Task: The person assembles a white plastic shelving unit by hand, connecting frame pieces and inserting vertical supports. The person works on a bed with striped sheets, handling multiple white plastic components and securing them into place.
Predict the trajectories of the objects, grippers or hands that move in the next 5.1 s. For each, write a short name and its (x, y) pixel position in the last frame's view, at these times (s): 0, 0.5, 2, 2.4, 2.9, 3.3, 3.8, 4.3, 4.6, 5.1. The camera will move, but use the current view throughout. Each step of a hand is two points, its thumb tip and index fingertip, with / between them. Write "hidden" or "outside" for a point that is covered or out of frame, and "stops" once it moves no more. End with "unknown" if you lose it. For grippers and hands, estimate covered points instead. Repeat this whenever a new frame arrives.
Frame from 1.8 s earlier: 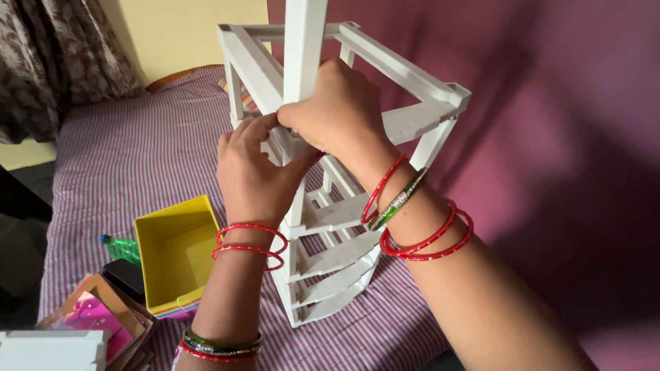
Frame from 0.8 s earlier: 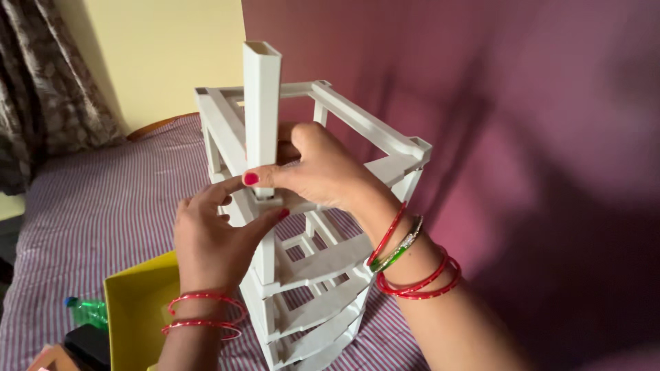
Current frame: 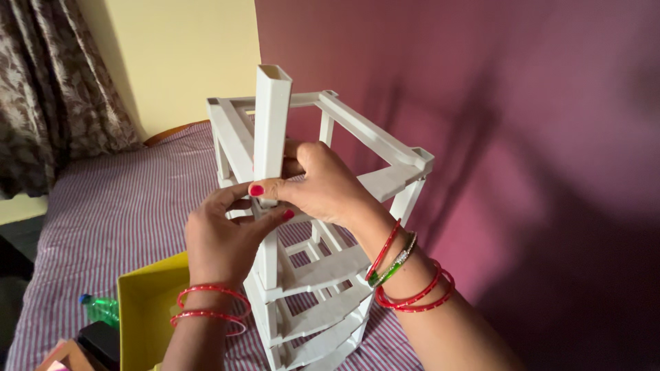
left hand: (287, 214)/(255, 192) (283, 211)/(253, 191) (280, 216)/(185, 147) (270, 221)/(189, 162) (150, 253)/(45, 209) (27, 310)/outside outside outside outside outside
right hand: (257, 191)/(259, 170) (253, 192)/(256, 175) (249, 188)/(249, 163) (257, 174)/(282, 139) (160, 233)/(145, 205) (60, 289)/(9, 273) outside outside outside outside

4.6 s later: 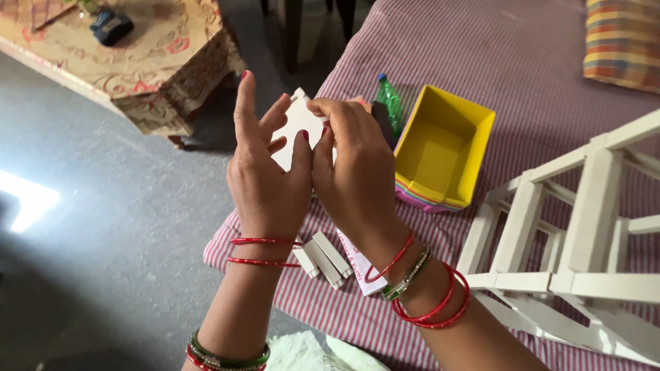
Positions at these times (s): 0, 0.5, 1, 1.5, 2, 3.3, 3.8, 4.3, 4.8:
white plastic support post: (304, 258) (304, 258) (304, 258) (304, 258) (304, 258) (280, 193) (264, 181) (220, 191) (234, 175)
left hand: (301, 135)/(241, 73) (273, 160)/(204, 115) (274, 190)/(233, 155) (278, 205)/(253, 175) (280, 209)/(259, 180) (294, 212)/(276, 196) (281, 193)/(263, 178) (288, 176)/(271, 153) (332, 143)/(327, 110)
right hand: (326, 130)/(314, 107) (291, 157)/(278, 134) (286, 188)/(281, 170) (293, 215)/(287, 194) (287, 210)/(287, 199) (297, 213)/(296, 200) (283, 208)/(282, 183) (285, 194)/(292, 146) (317, 176)/(335, 133)

